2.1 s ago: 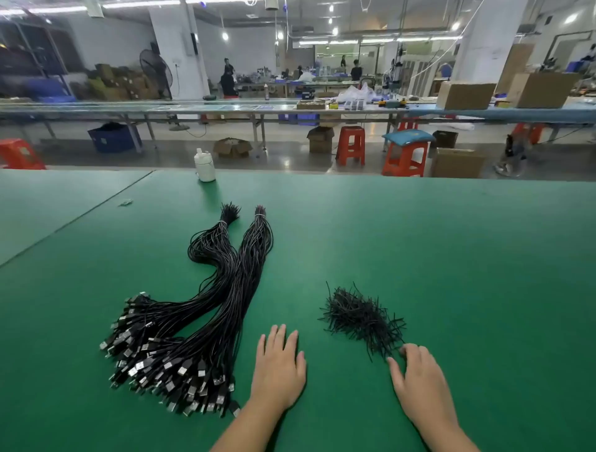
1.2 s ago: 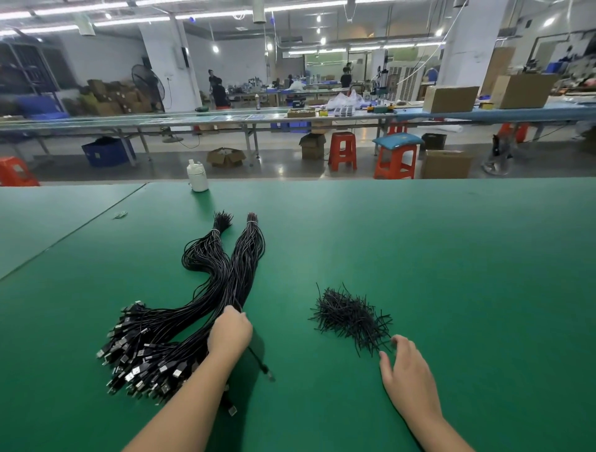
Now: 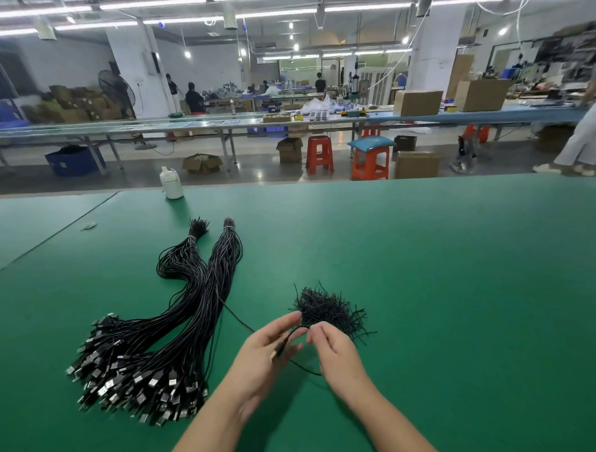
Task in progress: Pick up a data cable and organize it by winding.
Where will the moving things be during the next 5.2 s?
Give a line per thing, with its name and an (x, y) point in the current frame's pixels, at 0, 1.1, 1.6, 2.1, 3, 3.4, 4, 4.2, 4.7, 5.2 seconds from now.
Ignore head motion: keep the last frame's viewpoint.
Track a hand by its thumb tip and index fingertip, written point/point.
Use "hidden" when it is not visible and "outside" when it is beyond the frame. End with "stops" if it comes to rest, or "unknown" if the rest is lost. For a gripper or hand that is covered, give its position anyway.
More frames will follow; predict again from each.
black USB data cable: (296, 359) (285, 375) (277, 346) (293, 347) (290, 346) (292, 349) (301, 352) (303, 355) (309, 365) (305, 346)
left hand: (295, 338)/(302, 321) (280, 319)/(303, 338) (270, 317)/(292, 313) (291, 332)/(304, 341) (287, 317)/(303, 319) (292, 320)/(302, 324) (313, 331)/(324, 351) (315, 333)/(326, 353) (316, 345)/(324, 362) (311, 336)/(305, 356)
right hand: (312, 327)/(310, 347) (309, 365)/(324, 391) (296, 368)/(303, 392) (301, 354)/(304, 371) (296, 359)/(294, 378) (287, 377)/(291, 361) (288, 370)/(307, 340) (292, 373)/(307, 341) (301, 380)/(305, 367) (315, 371)/(305, 353)

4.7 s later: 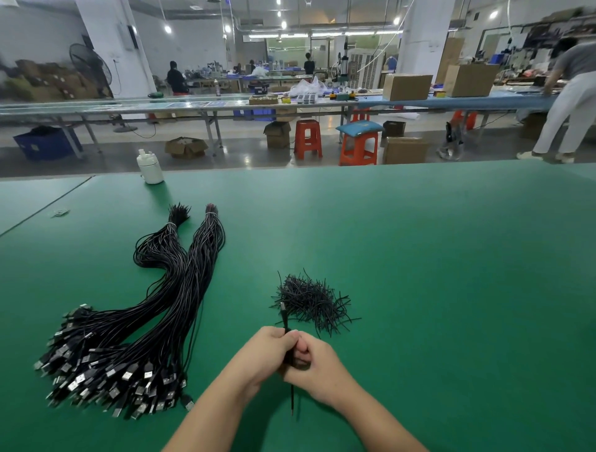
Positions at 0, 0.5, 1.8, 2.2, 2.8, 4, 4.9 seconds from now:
black USB data cable: (290, 354) (286, 335) (310, 325) (305, 330) (304, 330) (301, 348) hidden
black twist tie: hidden hidden (277, 315) (292, 331) (302, 340) (302, 341) hidden
left hand: (297, 334)/(304, 352) (292, 325)/(286, 345) (286, 322)/(279, 323) (288, 332)/(290, 333) (298, 346)/(297, 348) (294, 342)/(294, 348) (299, 342)/(291, 356)
right hand: (281, 370)/(285, 356) (296, 360)/(285, 342) (310, 336)/(313, 351) (307, 337)/(309, 350) (307, 337)/(313, 352) (296, 348)/(307, 362) (299, 351)/(299, 359)

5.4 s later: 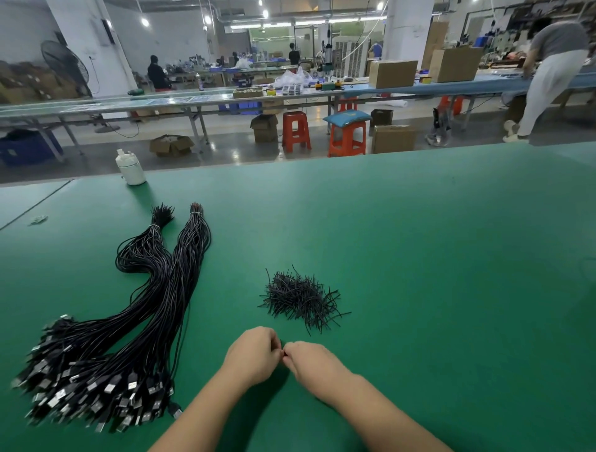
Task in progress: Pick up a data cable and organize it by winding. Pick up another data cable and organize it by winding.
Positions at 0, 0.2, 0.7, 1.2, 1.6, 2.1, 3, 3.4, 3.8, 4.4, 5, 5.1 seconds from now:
black USB data cable: hidden (283, 331) (288, 334) (294, 312) (301, 326) (293, 319) (286, 317) (300, 335) (307, 339) (379, 304) (378, 318) (378, 318)
black twist tie: hidden hidden (282, 327) (288, 313) (293, 316) (281, 315) (281, 320) (294, 326) (301, 330) (344, 324) (380, 319) (380, 319)
left hand: (278, 345)/(279, 350) (268, 333)/(267, 338) (282, 321)/(284, 325) (286, 311)/(285, 317) (289, 318)/(289, 320) (279, 318)/(281, 322) (276, 319)/(277, 323) (276, 333)/(286, 333) (288, 333)/(287, 318) (243, 356)/(246, 351) (181, 350)/(176, 334) (175, 350)/(176, 338)
right hand: (284, 354)/(292, 358) (296, 332)/(297, 313) (297, 324)/(278, 298) (291, 311)/(301, 328) (295, 304)/(297, 304) (292, 325)/(285, 315) (289, 320)/(282, 325) (292, 313)/(288, 335) (305, 329)/(302, 337) (373, 301)/(387, 302) (326, 339)/(321, 341) (326, 339)/(322, 342)

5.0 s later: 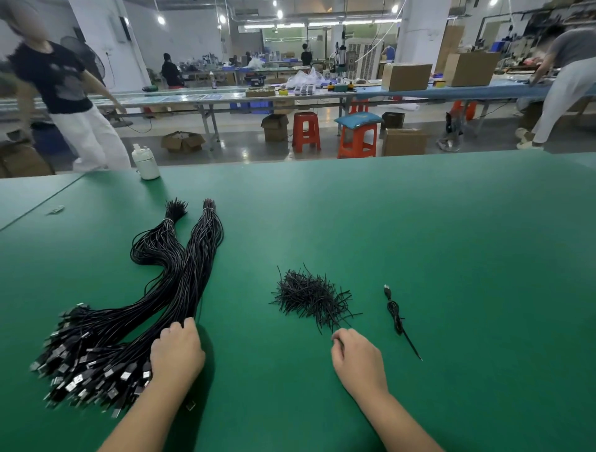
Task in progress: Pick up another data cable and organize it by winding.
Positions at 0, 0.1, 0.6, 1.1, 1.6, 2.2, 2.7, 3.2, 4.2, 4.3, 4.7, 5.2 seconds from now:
black USB data cable: (197, 322) (196, 320) (230, 298) (259, 326) (289, 364) (284, 341) (296, 350) (285, 331) (270, 330) (257, 323) (268, 343) (280, 322)
left hand: (193, 342)/(189, 326) (188, 342)/(190, 330) (246, 330)/(253, 324) (324, 340)/(313, 362) (300, 318)/(324, 315) (262, 284)/(281, 288) (304, 356)/(301, 380) (288, 329)/(302, 331) (274, 317)/(292, 319) (247, 300)/(269, 294) (281, 326)/(294, 356) (283, 307)/(302, 330)
right hand: (337, 338)/(333, 340) (338, 338)/(333, 341) (338, 338)/(333, 342) (341, 342)/(326, 336) (308, 334)/(304, 355) (299, 346)/(306, 368) (304, 349)/(309, 368) (298, 330)/(304, 354) (286, 324)/(292, 349) (284, 328)/(290, 353) (293, 308)/(320, 334) (295, 316)/(282, 310)

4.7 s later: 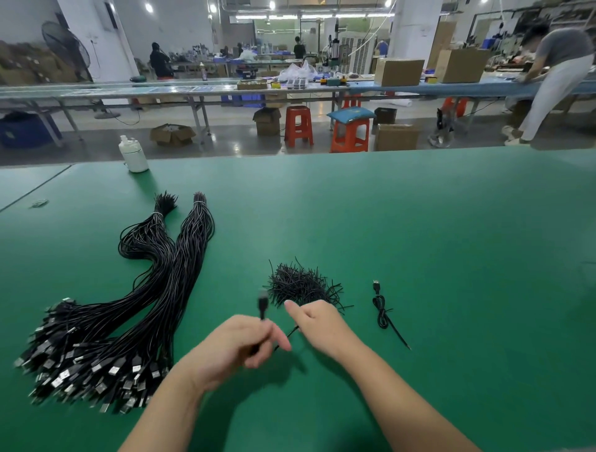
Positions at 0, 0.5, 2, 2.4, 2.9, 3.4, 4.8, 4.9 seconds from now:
black USB data cable: (259, 336) (270, 315) (288, 341) (290, 332) (292, 334) (288, 325) (328, 316) (329, 316)
left hand: (272, 319)/(285, 348) (274, 300)/(293, 322) (287, 318)/(295, 340) (296, 322)/(286, 324) (305, 330)/(292, 341) (300, 322)/(294, 332) (289, 321)/(286, 323) (281, 328)/(279, 330)
right hand: (284, 301)/(311, 327) (286, 309)/(273, 303) (277, 355)/(274, 338) (296, 341)/(293, 343) (299, 348)/(292, 347) (293, 338)/(285, 329) (328, 326)/(334, 345) (329, 325)/(334, 345)

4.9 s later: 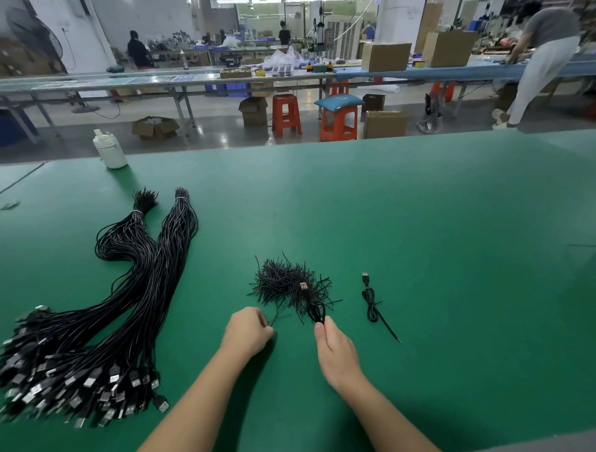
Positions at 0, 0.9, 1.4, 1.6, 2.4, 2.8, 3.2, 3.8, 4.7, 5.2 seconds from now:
black USB data cable: (317, 313) (315, 314) (299, 319) (293, 318) (291, 344) (276, 338) (273, 348) (278, 341) (291, 335) (292, 324)
black twist tie: (277, 317) (276, 317) (274, 311) (265, 307) (295, 330) (286, 326) (281, 326) (284, 327) (287, 328) hidden
left hand: (268, 327)/(265, 329) (255, 329)/(262, 329) (253, 319)/(261, 318) (252, 316)/(256, 309) (272, 343)/(289, 343) (276, 326)/(280, 331) (277, 335)/(272, 336) (286, 331)/(283, 340) (285, 324)/(285, 328) (291, 318)/(286, 322)
right hand: (316, 323)/(322, 343) (315, 323)/(321, 343) (301, 326)/(306, 346) (294, 327)/(292, 341) (286, 339)/(286, 353) (277, 337)/(278, 357) (275, 347)/(284, 353) (279, 342)/(285, 337) (296, 354)/(285, 350) (301, 335)/(291, 335)

